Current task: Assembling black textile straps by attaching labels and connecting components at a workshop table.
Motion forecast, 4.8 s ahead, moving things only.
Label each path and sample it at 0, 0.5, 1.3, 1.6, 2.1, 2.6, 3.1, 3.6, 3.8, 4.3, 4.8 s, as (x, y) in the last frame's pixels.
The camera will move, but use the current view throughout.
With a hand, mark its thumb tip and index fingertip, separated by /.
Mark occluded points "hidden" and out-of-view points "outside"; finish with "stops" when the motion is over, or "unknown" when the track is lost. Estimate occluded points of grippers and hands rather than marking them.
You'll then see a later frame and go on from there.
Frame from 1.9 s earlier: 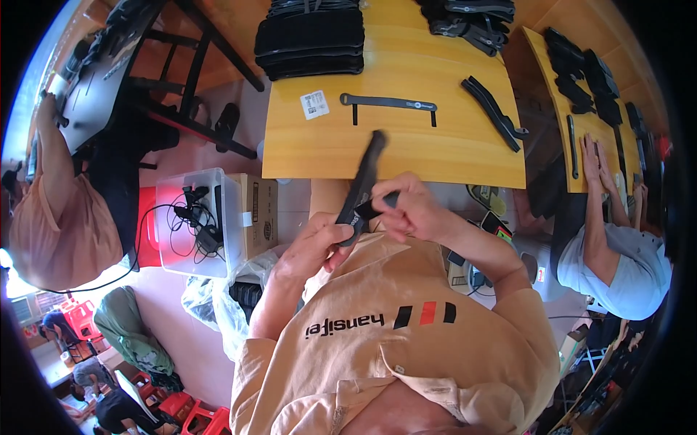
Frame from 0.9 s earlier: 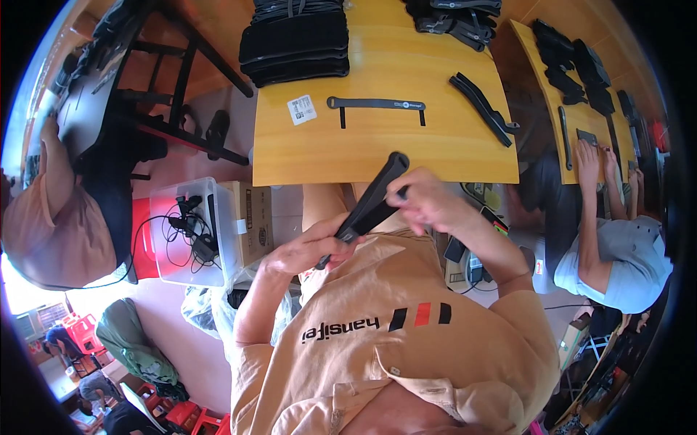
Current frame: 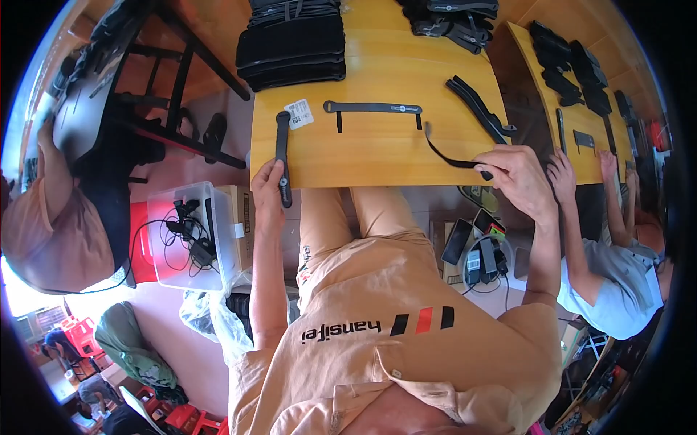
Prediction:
stack of black straps: (282, 158) (292, 142) stops
black strap with white logo: (449, 161) (443, 158) (376, 152) (375, 125) (374, 117) stops
left hand: (280, 160)/(286, 156) (296, 156)/(282, 144) (340, 158)/(339, 159) (332, 124)/(333, 127) (330, 117)/(326, 120) (329, 115)/(326, 118) stops
right hand: (484, 165)/(481, 162) (485, 164)/(474, 155) (432, 149)/(428, 142) (426, 128)/(425, 126) (424, 121)/(422, 116) stops

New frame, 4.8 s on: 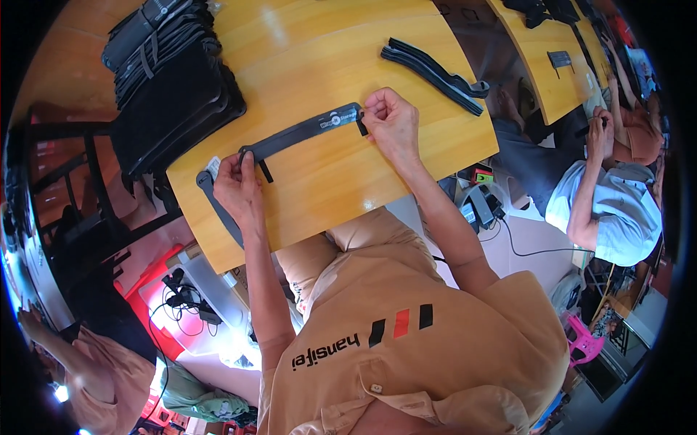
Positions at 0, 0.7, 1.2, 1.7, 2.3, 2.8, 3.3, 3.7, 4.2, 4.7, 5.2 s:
stack of black straps: (223, 215) (223, 215) (223, 215) (223, 215) (223, 215) (223, 215) (227, 209) (223, 254) (232, 240) (244, 248) (243, 247)
left hand: (247, 154)/(248, 159) (248, 154)/(245, 159) (248, 150)/(241, 157) (244, 152)/(228, 150) (307, 158)/(274, 128) (312, 161)/(261, 139) (248, 217)/(219, 217) (238, 241)/(236, 239) (238, 235)/(245, 199) (305, 246)/(305, 219) (315, 248)/(305, 227)
right hand: (362, 111)/(367, 107) (362, 111)/(366, 106) (360, 109)/(364, 105) (359, 102)/(362, 100) (324, 150)/(326, 111) (370, 120)/(380, 91) (386, 114)/(385, 101) (394, 124)/(387, 116) (322, 267)/(298, 251) (354, 246)/(338, 242) (360, 252)/(348, 259)

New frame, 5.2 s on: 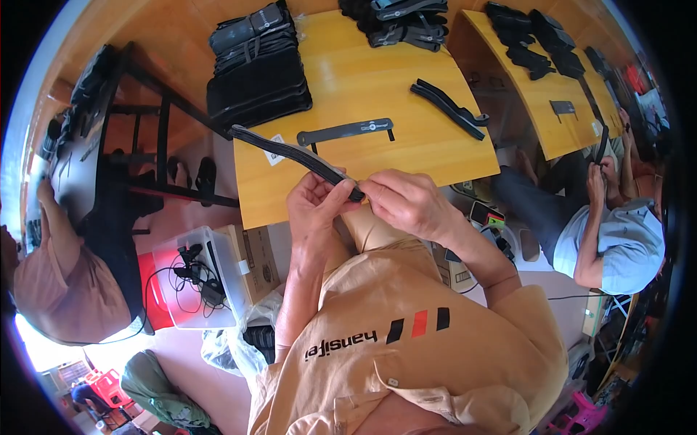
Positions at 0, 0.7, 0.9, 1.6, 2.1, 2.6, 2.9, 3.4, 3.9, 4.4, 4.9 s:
stack of black straps: (298, 157) (307, 162) (305, 160) (311, 163) (306, 164) (306, 165) (304, 161) (310, 168) (318, 167) (326, 174) (359, 184)
left hand: (346, 181)/(341, 171) (353, 189)/(350, 177) (360, 191)/(352, 177) (361, 189)/(353, 184) (362, 191)/(352, 185) (358, 192)/(353, 182) (356, 192)/(351, 176) (358, 199)/(351, 179) (359, 208)/(356, 184) (352, 210)/(357, 194) (371, 216)/(371, 226)
right hand: (378, 193)/(369, 186) (384, 199)/(378, 192) (385, 196)/(379, 191) (386, 199)/(379, 194) (382, 198)/(377, 194) (378, 196)/(377, 190) (375, 193)/(372, 190) (371, 197)/(370, 192) (372, 212)/(373, 207) (373, 214)/(373, 204) (377, 229)/(373, 231)

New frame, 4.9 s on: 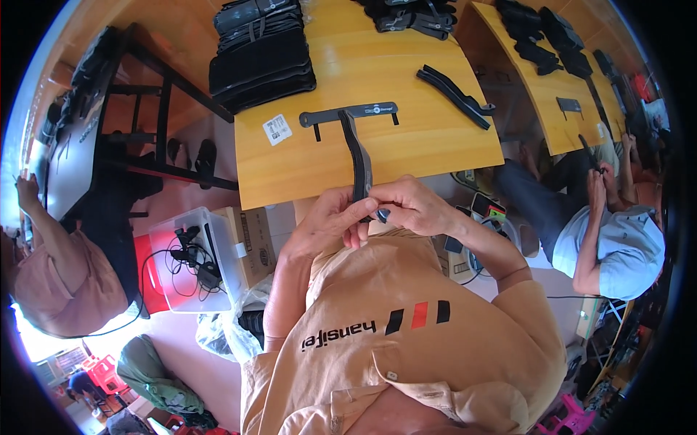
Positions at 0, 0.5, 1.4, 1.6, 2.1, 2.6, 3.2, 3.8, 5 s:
stack of black straps: (360, 165) (363, 179) (334, 239) (265, 210) (269, 163) stops
black strap with white logo: hidden (374, 208) (465, 90) (500, 95) (461, 116) (373, 178) (353, 148) (350, 124) (351, 125)
left hand: (372, 198)/(372, 209) (363, 206)/(366, 224) (295, 281)/(288, 297) (258, 247)/(269, 263) (282, 200)/(292, 214) (377, 185)/(372, 175) (310, 156)/(313, 158) (304, 131)/(302, 132) (306, 131)/(303, 134)
right hand: (378, 212)/(373, 214) (378, 198)/(390, 206) (502, 71)/(492, 71) (536, 65)/(524, 66) (511, 115)/(496, 96) (409, 163)/(392, 148) (409, 142)/(404, 140) (403, 121)/(397, 111) (399, 118)/(404, 111)

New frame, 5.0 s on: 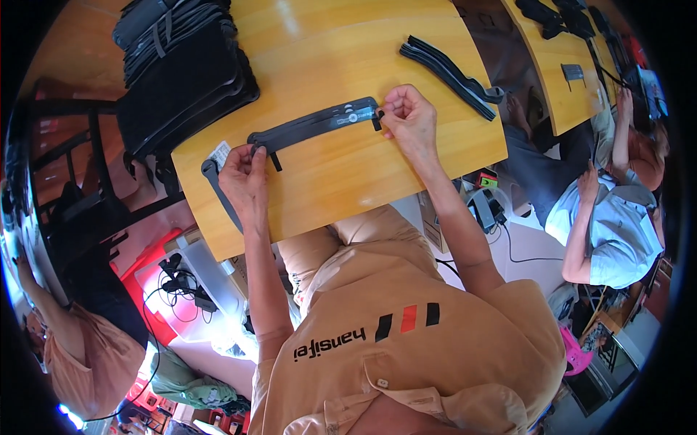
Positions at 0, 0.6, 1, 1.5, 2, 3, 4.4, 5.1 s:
left hand: (261, 148)/(258, 150) (258, 147)/(255, 149) (257, 146)/(255, 148) (257, 146)/(255, 148) (256, 145)/(255, 148) (257, 145)/(252, 147) (255, 145)/(245, 142) (289, 145)/(266, 124)

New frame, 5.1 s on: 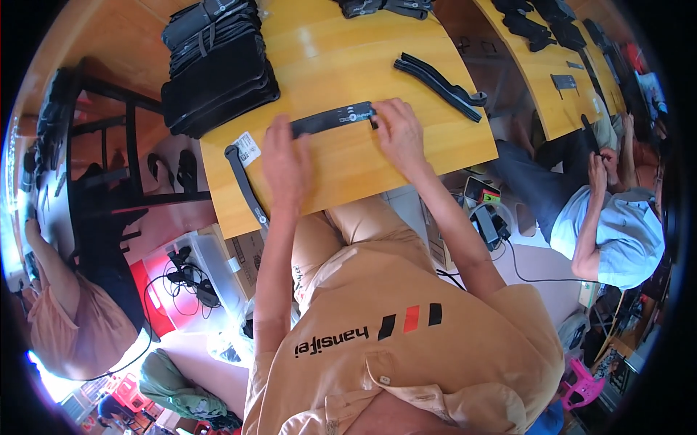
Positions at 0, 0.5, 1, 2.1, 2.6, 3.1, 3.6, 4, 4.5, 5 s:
stack of black straps: (246, 189) (246, 189) (246, 189) (252, 215) (248, 218) (243, 219) (241, 221) (253, 215) stops
black strap with white logo: (323, 123) (320, 125) (313, 133) stops
right hand: (381, 119)/(381, 110) (359, 144)/(357, 113) (368, 141)/(363, 111) (316, 234)/(301, 222) (329, 228)/(317, 225) (329, 231)/(321, 225) (327, 229)/(323, 224) (333, 213)/(327, 210) (338, 228)/(328, 221) (337, 232)/(330, 227)

